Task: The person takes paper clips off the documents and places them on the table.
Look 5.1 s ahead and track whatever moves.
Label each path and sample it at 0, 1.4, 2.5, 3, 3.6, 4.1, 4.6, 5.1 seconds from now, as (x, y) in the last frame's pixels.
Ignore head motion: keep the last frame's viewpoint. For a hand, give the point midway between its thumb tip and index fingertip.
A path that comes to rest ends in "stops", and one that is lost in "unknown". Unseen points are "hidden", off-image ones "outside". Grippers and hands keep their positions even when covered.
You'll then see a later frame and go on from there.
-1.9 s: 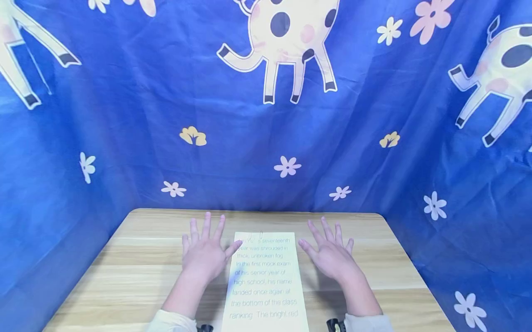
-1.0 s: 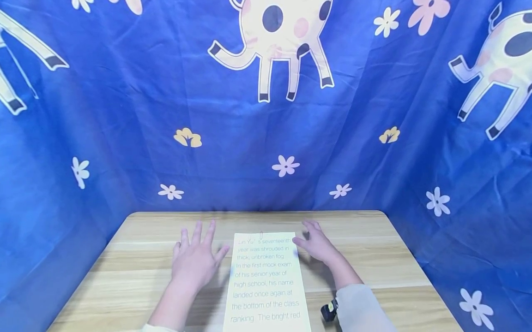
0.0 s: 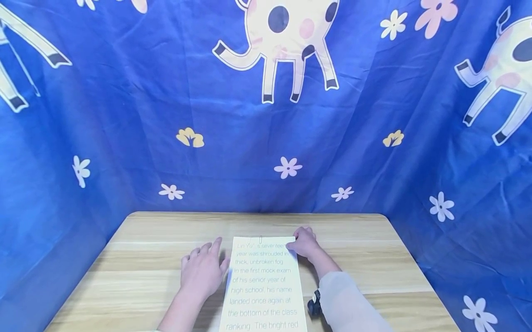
yellow paper clip: hidden hidden hidden hidden hidden (239, 239) (232, 240) (224, 239)
left hand: (210, 249) (222, 236) (236, 239) (235, 239) (232, 238) (227, 235) (219, 236) (211, 241)

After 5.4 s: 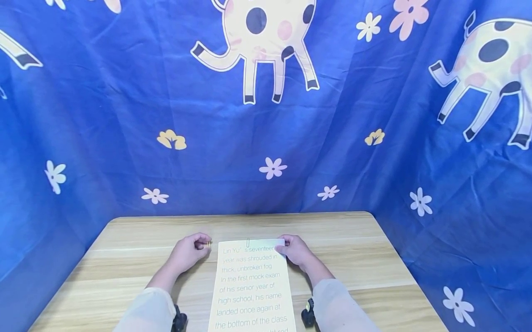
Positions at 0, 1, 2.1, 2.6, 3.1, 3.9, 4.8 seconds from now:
left hand: (196, 246) (196, 247) (193, 226) (231, 238) (235, 241) (236, 246) (235, 247)

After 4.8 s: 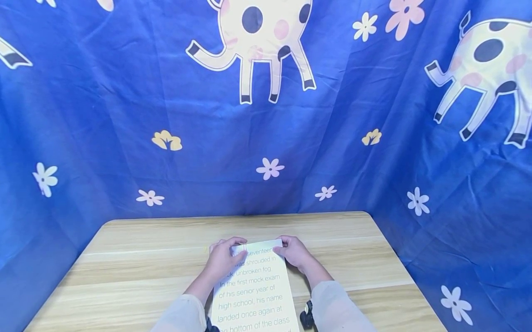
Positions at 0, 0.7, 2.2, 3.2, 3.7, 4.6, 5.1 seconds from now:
dark paper clip: (245, 246) (245, 246) (237, 239) (205, 233) (210, 244) stops
left hand: (233, 248) (232, 249) (223, 240) (192, 235) (195, 245) (198, 249) (197, 248)

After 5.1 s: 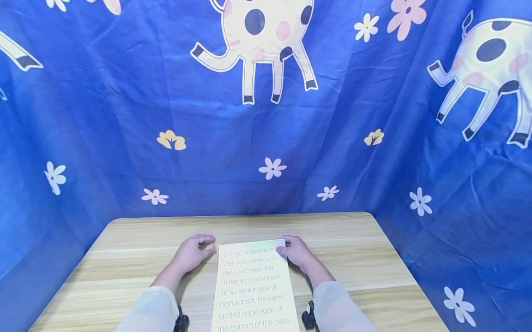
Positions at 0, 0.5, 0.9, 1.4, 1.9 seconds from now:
left hand: (201, 246) (195, 235) (182, 224) (189, 229) (195, 233)

